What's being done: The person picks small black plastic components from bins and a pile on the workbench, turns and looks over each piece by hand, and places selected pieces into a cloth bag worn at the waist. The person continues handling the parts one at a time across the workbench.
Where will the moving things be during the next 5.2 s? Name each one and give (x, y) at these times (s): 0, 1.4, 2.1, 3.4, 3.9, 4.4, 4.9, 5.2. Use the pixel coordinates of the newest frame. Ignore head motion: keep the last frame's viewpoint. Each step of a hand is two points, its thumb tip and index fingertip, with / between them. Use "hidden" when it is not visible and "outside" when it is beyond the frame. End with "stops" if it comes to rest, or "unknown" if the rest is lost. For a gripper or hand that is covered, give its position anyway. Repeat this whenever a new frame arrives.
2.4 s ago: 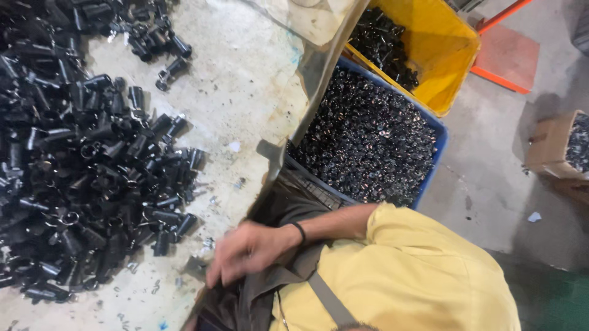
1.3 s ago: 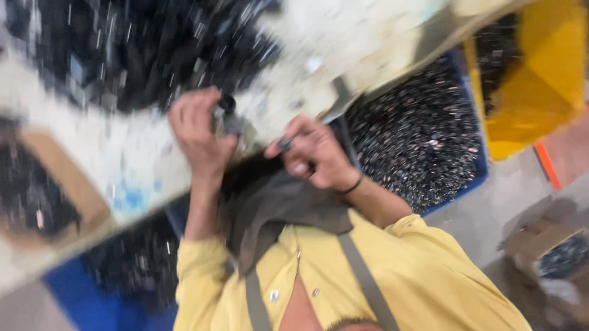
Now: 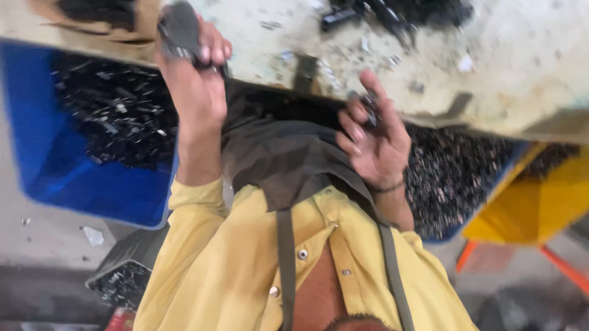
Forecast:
black plastic tube housing: (208, 63) (348, 146) hidden hidden hidden hidden hidden hidden
handful of small black inserts: (370, 109) hidden hidden hidden (387, 104) (372, 115) (381, 113) (386, 111)
left hand: (184, 26)/(193, 31) (343, 164)/(378, 113) (250, 144)/(251, 95) (347, 173)/(396, 111) (270, 100)/(289, 71) (278, 84)/(271, 34) (337, 165)/(376, 101) (302, 159)/(347, 100)
right hand: (385, 106)/(366, 82) (357, 149)/(365, 148) (409, 127)/(397, 121) (355, 157)/(367, 149) (391, 118)/(390, 97) (387, 121)/(379, 90) (348, 152)/(353, 145) (339, 149)/(335, 138)

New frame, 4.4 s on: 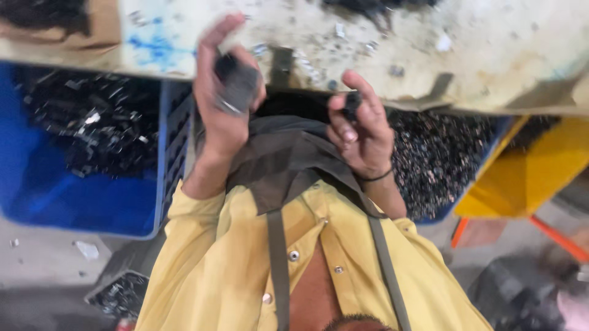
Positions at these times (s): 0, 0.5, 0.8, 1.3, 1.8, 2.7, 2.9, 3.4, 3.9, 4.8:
black plastic tube housing: hidden hidden hidden hidden (234, 18) (346, 141) hidden hidden hidden hidden
handful of small black inserts: (352, 104) (360, 101) (366, 99) (375, 95) (381, 88) (361, 147) hidden hidden hidden hidden
left hand: (249, 80)/(237, 28) (321, 157)/(352, 90) (285, 155)/(324, 90) outside (214, 31)/(253, 13) (347, 154)/(381, 95) (328, 161)/(378, 95) (190, 140)/(171, 91) outside outside
right hand: (367, 108)/(356, 77) (330, 144)/(334, 137) (321, 141)/(315, 130) (384, 106)/(367, 74) (392, 97)/(388, 71) (353, 146)/(362, 140) (344, 152)/(350, 142) (418, 102)/(423, 87) (421, 110)/(454, 115) (516, 161)/(513, 151)

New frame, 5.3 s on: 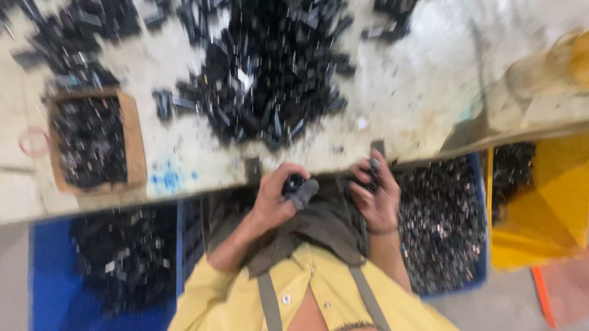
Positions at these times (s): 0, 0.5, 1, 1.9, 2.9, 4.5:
black plastic tube housing: (294, 182) (292, 199) (296, 203) hidden hidden hidden
handful of small black inserts: (373, 175) (327, 185) (333, 202) (333, 172) (313, 182) (339, 190)
left hand: (313, 187)/(305, 173) (311, 203)/(299, 183) (308, 213)/(301, 183) (177, 243)/(155, 208) (288, 196)/(277, 178) (189, 146)/(180, 145)
right hand: (384, 163)/(375, 152) (323, 185)/(320, 180) (320, 198)/(324, 193) (343, 164)/(330, 155) (326, 178)/(316, 167) (345, 173)/(327, 161)

